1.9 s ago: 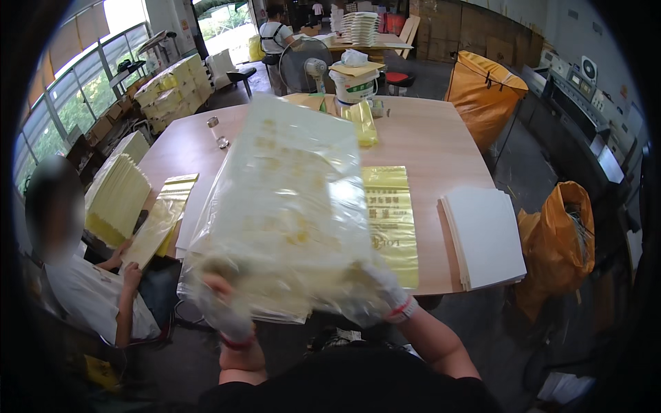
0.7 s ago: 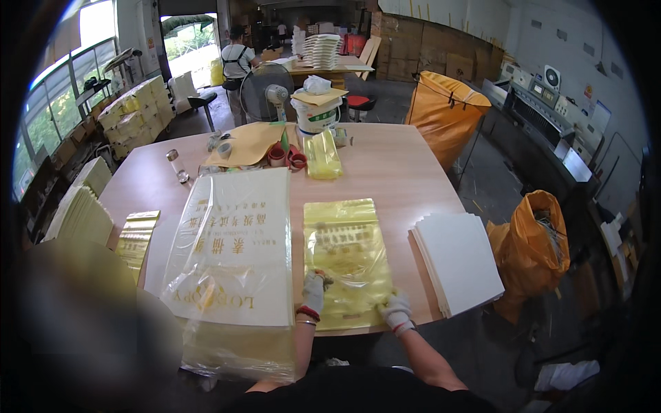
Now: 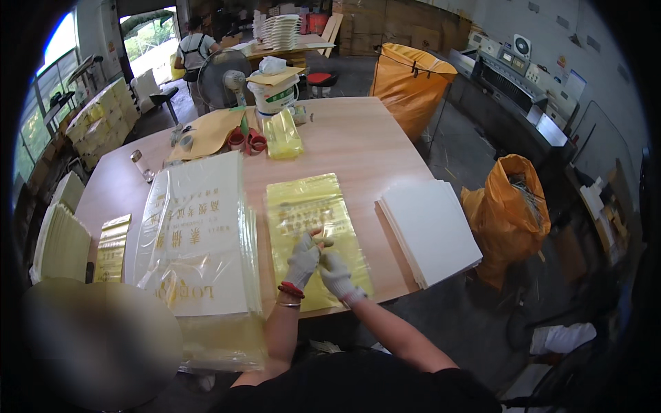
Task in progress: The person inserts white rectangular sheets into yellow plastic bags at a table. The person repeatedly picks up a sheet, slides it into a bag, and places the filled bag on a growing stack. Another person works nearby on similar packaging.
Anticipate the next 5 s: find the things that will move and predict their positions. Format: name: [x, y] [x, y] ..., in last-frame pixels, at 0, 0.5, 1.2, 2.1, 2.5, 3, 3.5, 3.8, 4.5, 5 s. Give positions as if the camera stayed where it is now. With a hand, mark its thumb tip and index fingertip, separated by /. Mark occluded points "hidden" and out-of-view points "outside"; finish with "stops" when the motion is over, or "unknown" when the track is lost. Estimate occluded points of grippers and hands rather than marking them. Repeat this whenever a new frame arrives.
yellowish printed plastic bag: [313, 237] [320, 243] [320, 243] [313, 239] [320, 233] [338, 295] [334, 278] [229, 242] [192, 241] [192, 241]
white rectangular sheet: [431, 229] [435, 228] [408, 287] [347, 252] [342, 283] [337, 296] [333, 274] [227, 230] [192, 236] [192, 236]
yellowish printed plastic bag: hidden hidden hidden hidden hidden [292, 241] [292, 241] [292, 241] [316, 242] [312, 242]
left hand: [323, 244]/[320, 230] [328, 266]/[322, 252] [380, 326]/[377, 312] [377, 270]/[380, 257] [298, 267]/[292, 261] [315, 358]/[313, 352] [333, 326]/[333, 323] [188, 360]/[186, 336] [336, 301]/[328, 298] [293, 257]/[298, 256]
right hand: [326, 271]/[325, 262] [421, 286]/[426, 263] [423, 300]/[409, 300] [371, 276]/[374, 263] [367, 251]/[370, 242] [385, 350]/[379, 332] [384, 309]/[375, 308] [314, 298]/[301, 293] [364, 327]/[361, 323] [351, 277]/[358, 268]

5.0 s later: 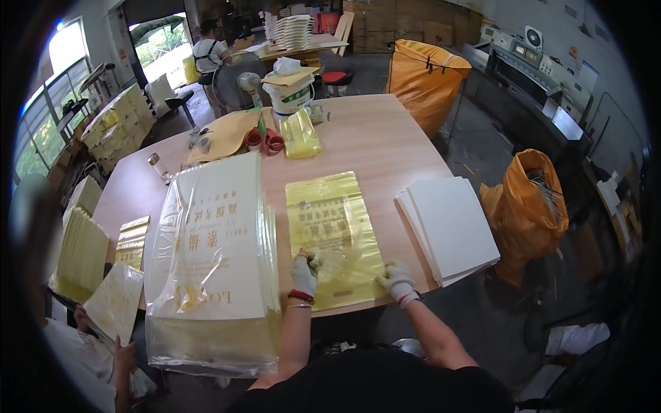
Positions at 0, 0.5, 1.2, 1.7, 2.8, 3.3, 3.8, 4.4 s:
yellowish printed plastic bag: [333, 240] [332, 235] [336, 241] [336, 241] [347, 241] [352, 282] [338, 264] [209, 236]
white rectangular sheet: [454, 225] [454, 225] [438, 259] [421, 277] [360, 285] [352, 276] [337, 255] [209, 231]
left hand: [313, 255]/[318, 254] [357, 257]/[351, 233] [410, 293]/[414, 294] [400, 318]/[397, 300] [322, 277]/[316, 272] [319, 340]/[318, 337] [339, 361]/[339, 351] [225, 344]/[225, 332]
right hand: [371, 275]/[378, 267] [363, 283]/[360, 274] [429, 301]/[429, 295] [411, 304]/[415, 293] [397, 268]/[398, 248] [405, 332]/[406, 315] [379, 307]/[369, 299] [304, 348]/[294, 340]

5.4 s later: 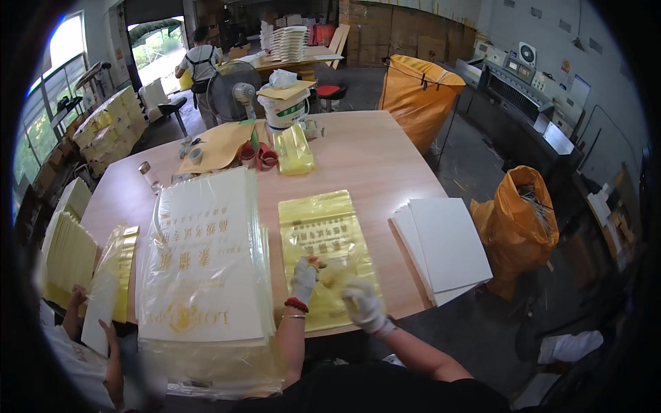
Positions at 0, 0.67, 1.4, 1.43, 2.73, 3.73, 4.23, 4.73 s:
yellowish printed plastic bag: [326, 256] [330, 258] [330, 258] [330, 258] [341, 258] [347, 296] [217, 248] [202, 258]
white rectangular sheet: [449, 244] [454, 242] [412, 296] [412, 295] [347, 293] [345, 290] [214, 229] [201, 252]
left hand: [315, 259]/[316, 257] [340, 288]/[335, 277] [392, 344]/[389, 327] [393, 343]/[388, 327] [310, 276]/[304, 272] [323, 349]/[326, 351] [155, 385]/[163, 379] [321, 350]/[318, 341]
right hand: [342, 294]/[346, 286] [437, 283]/[449, 265] [402, 322]/[403, 315] [394, 321]/[398, 314] [386, 269]/[389, 254] [401, 341]/[402, 337] [308, 318]/[292, 320] [348, 346]/[342, 342]

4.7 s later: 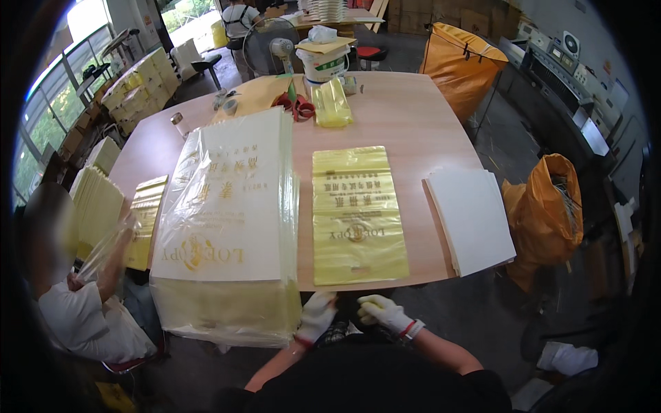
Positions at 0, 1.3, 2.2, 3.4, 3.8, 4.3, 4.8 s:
yellowish printed plastic bag: [357, 214] [358, 210] [362, 215] [367, 213] [368, 247] [373, 254] [267, 193]
white rectangular sheet: [472, 219] [472, 219] [434, 279] [372, 253] [370, 270] [372, 246] [270, 173]
left hand: [337, 306]/[336, 296] [375, 242]/[371, 221] [414, 310]/[412, 292] [333, 231]/[328, 228] [335, 293]/[328, 291] [332, 321]/[333, 322] [187, 356]/[195, 335]
right hand: [366, 305]/[360, 301] [414, 279]/[413, 268] [454, 287]/[443, 282] [415, 231]/[419, 213] [416, 302]/[419, 278] [421, 325]/[418, 313] [348, 261]/[336, 260]

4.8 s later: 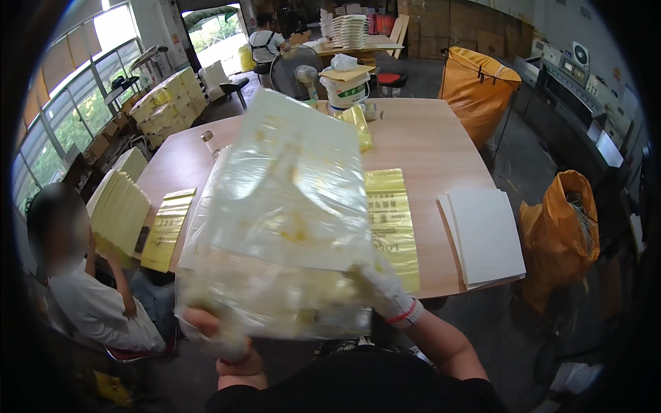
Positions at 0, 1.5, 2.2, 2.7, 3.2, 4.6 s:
yellowish printed plastic bag: [289, 201] [261, 201] stops
white rectangular sheet: [292, 186] [261, 196] stops
yellowish printed plastic bag: [388, 229] [377, 225] [378, 230] [378, 230] [371, 226] [382, 292]
white rectangular sheet: [485, 234] [485, 234] [489, 232] [445, 289] [405, 271] [381, 288]
left hand: [202, 332]/[213, 315] [387, 231]/[389, 220] [433, 292]/[436, 288] [424, 328]/[423, 301] [412, 267]/[414, 254] [345, 351]/[344, 347]
right hand: [358, 264]/[348, 265] [381, 257]/[382, 250] [481, 269]/[485, 263] [447, 305]/[445, 297] [424, 298]/[424, 287] [415, 346]/[415, 323]

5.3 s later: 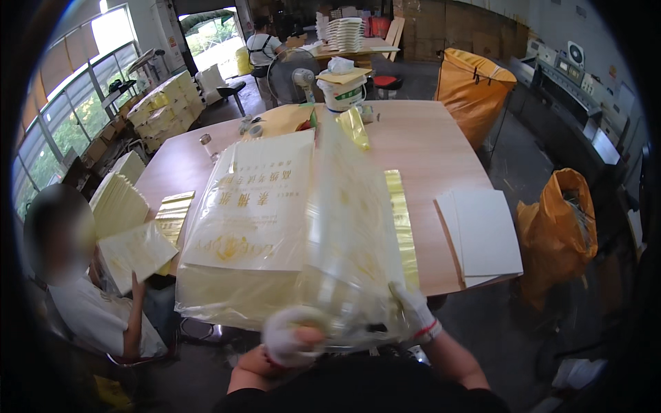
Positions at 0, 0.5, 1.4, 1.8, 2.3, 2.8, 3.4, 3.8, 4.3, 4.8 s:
yellowish printed plastic bag: [351, 237] [254, 208] stops
white rectangular sheet: [351, 222] [253, 204] stops
yellowish printed plastic bag: [401, 227] [401, 227] [366, 227] [371, 219] [372, 231] [372, 231] [372, 234] [377, 226] [378, 252] [381, 293]
white rectangular sheet: [486, 231] [486, 231] [486, 231] [486, 231] [485, 227] [446, 292] [409, 262] [391, 282] [376, 288] [378, 286]
left hand: [315, 331]/[319, 320] [207, 314]/[209, 302] [347, 240]/[347, 240] [382, 239]/[379, 224] [426, 295]/[430, 291] [428, 316]/[426, 300] [439, 285]/[442, 274] [376, 262]/[376, 251] [345, 279]/[340, 276] [348, 344]/[341, 334]
right hand: [393, 285]/[383, 278] [321, 317]/[311, 304] [398, 271]/[408, 260] [379, 286]/[377, 274] [479, 256]/[484, 251] [464, 302]/[453, 298] [424, 294]/[424, 286] [419, 251]/[421, 242] [420, 286]/[423, 258] [424, 344]/[422, 324]

